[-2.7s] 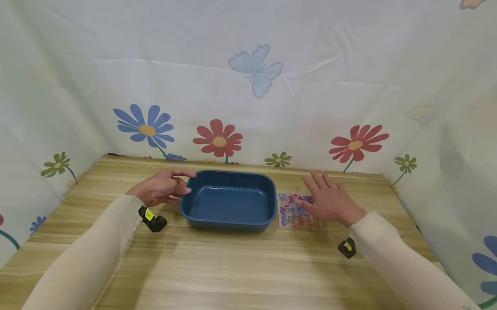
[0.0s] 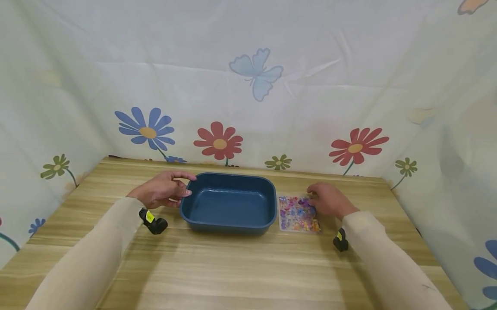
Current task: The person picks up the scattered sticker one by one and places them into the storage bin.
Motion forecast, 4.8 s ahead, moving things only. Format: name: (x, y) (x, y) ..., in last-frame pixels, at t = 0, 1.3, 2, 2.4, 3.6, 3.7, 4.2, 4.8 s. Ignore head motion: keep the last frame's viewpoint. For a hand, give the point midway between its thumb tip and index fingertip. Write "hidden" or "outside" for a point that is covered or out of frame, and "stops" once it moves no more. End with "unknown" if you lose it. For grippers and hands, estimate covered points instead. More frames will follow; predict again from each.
right hand: (302, 195) (308, 196) (311, 193) (310, 192) (312, 188) (312, 188) (308, 188) (303, 187)

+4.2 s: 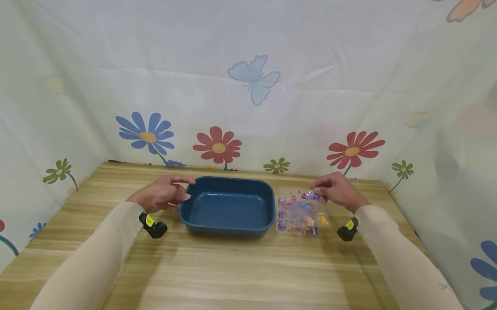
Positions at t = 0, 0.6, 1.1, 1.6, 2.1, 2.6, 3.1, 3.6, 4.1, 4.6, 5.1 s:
clear sticker sheet with purple, pink and orange cartoon figures: (303, 211) (299, 211) (296, 210) (292, 209) (290, 208) (286, 208) (284, 207) (279, 206) (275, 206) (271, 206) (264, 206)
right hand: (306, 189) (301, 189) (299, 189) (297, 188) (294, 187) (291, 187) (289, 187) (285, 186) (281, 186) (276, 184) (271, 184)

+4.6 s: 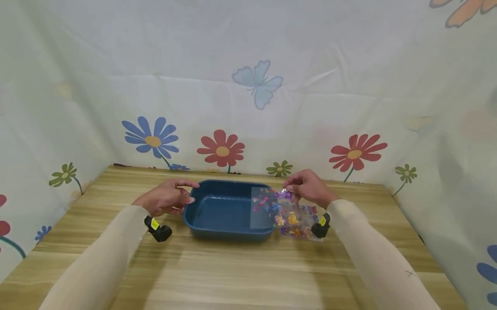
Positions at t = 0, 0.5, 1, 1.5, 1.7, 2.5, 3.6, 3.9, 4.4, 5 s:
clear sticker sheet with purple, pink and orange cartoon figures: (274, 208) (268, 209) (264, 208) (260, 206) (259, 206) (250, 206) (241, 207) (238, 206) (237, 210) (237, 213)
right hand: (280, 187) (275, 186) (271, 186) (269, 184) (267, 184) (260, 184) (251, 185) (249, 184) (245, 188) (245, 191)

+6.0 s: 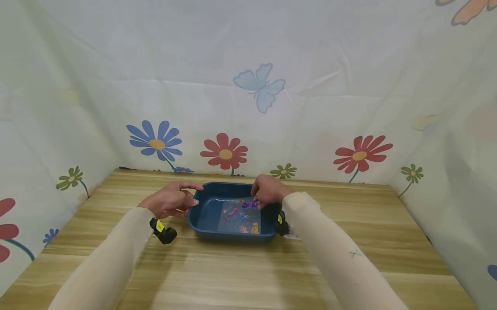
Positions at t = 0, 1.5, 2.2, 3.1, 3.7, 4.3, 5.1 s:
right hand: (248, 197) (258, 197) (255, 192) (267, 188) (276, 187) (289, 190) (306, 198)

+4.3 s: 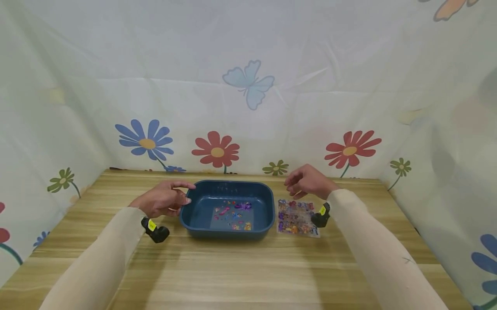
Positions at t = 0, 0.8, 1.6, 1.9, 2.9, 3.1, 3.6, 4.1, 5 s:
right hand: (281, 187) (299, 194) (303, 200) (302, 200) (303, 196) (304, 195) (305, 194) stops

